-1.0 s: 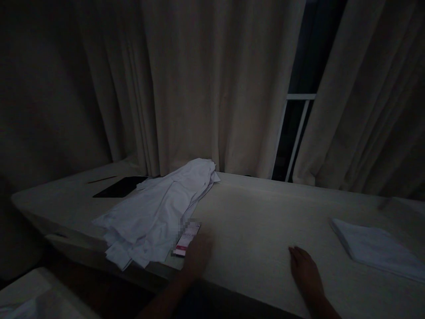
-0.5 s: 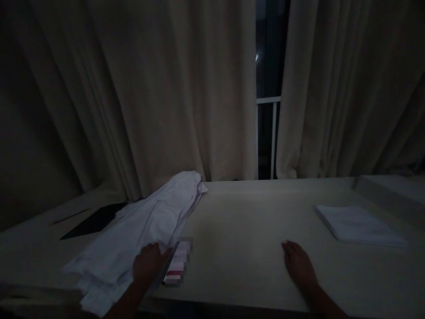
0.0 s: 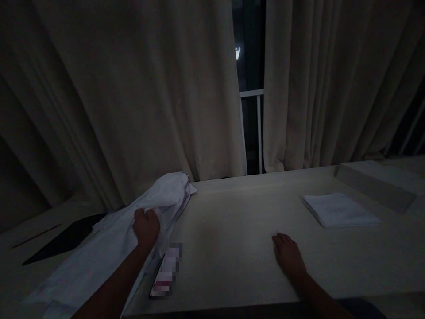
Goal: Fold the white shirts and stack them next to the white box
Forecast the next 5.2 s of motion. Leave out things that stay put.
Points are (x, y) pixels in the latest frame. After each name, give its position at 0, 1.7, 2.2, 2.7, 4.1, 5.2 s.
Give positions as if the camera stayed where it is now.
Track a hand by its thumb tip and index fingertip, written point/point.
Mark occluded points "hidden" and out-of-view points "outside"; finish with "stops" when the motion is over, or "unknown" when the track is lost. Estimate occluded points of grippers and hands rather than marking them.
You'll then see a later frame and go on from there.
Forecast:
white long-sleeved collared shirt: (116, 248) (298, 271) (277, 286) (270, 286) (280, 288) (258, 271)
left hand: (151, 211)/(149, 209) (287, 179)/(289, 182) unknown
right hand: (279, 245)/(273, 237) (311, 158)/(305, 153) (242, 222)/(241, 222) (309, 242)/(308, 235) (306, 185)/(307, 183) (256, 243)/(261, 232)

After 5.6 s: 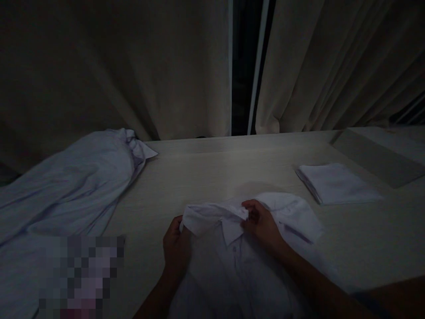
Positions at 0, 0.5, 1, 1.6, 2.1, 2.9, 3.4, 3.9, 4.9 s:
white long-sleeved collared shirt: (240, 284) (241, 285) (244, 289) (241, 293) (241, 294) (238, 283) (241, 281) (241, 289) (243, 281)
left hand: (191, 222)/(191, 218) (192, 226)/(190, 222) (198, 235)/(193, 218) (201, 234)/(202, 227) (201, 238)/(205, 229) (201, 226)/(179, 206) (186, 227)/(175, 221) unknown
right hand: (243, 225)/(243, 208) (253, 208)/(251, 209) (259, 214)/(257, 198) (248, 225)/(248, 201) (250, 224)/(243, 220) (253, 217)/(257, 194) (262, 210)/(267, 198) (299, 210)/(302, 213) (248, 192)/(248, 188)

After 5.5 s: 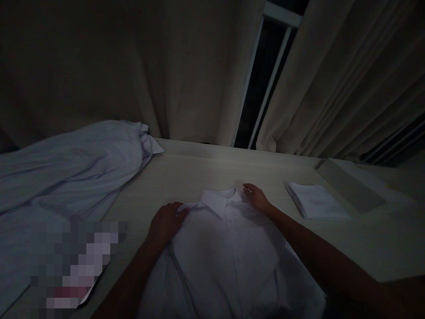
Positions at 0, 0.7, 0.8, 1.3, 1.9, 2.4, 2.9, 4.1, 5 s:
white long-sleeved collared shirt: (236, 275) (235, 265) (235, 266) (236, 261) (232, 264) (232, 262) (227, 251) (230, 253) (244, 248)
left hand: (187, 208)/(184, 207) (187, 216)/(180, 203) (183, 216)/(180, 206) (182, 223)/(183, 218) (171, 201)/(164, 201) (170, 208)/(167, 211) (160, 205)/(160, 210) (153, 207)/(153, 202) (242, 180)/(243, 177)
right hand: (246, 192)/(243, 187) (240, 185)/(242, 186) (241, 184)/(243, 185) (255, 171)/(256, 172) (257, 178)/(258, 179) (226, 181)/(225, 176) (216, 174)/(217, 174) (223, 170)/(225, 165) (291, 220)/(290, 219)

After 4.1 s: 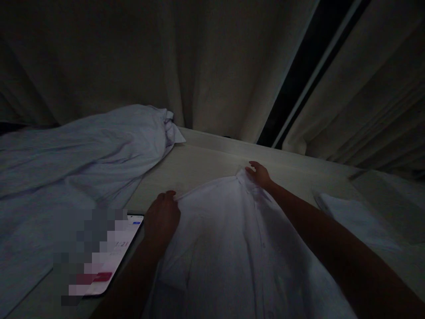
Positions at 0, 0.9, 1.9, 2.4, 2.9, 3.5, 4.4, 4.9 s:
white long-sleeved collared shirt: (252, 266) (250, 261) (257, 258) (263, 256) (267, 253) (243, 252) (250, 258) (242, 263)
left hand: (175, 201)/(175, 195) (270, 184)/(270, 180) (274, 180)/(271, 180) (258, 161)/(257, 161) (269, 170)/(268, 168) (265, 174)/(261, 172) (274, 191)/(268, 182) (247, 209)/(240, 197)
right hand: (247, 169)/(250, 164) (327, 240)/(324, 238) (341, 226)/(338, 218) outside/(387, 245) outside/(421, 240) (298, 197)/(299, 196) (282, 194)/(283, 186) (281, 197)/(282, 188)

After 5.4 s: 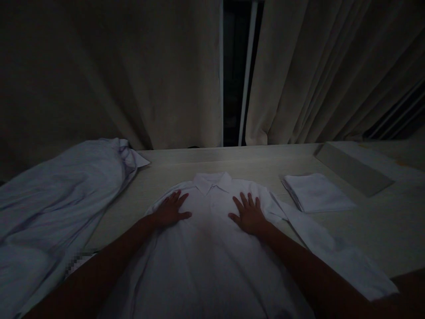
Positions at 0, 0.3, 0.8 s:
left hand: (191, 213)/(186, 194) (199, 239)/(197, 216) (202, 276)/(194, 241)

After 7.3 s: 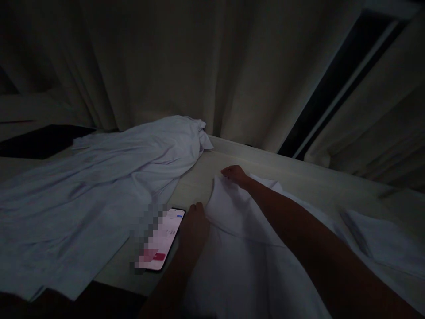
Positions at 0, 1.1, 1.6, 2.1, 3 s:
white long-sleeved collared shirt: (259, 270) (270, 275) (271, 276) (272, 278) (342, 311)
left hand: (200, 217)/(202, 211) (210, 207)/(212, 205) unknown

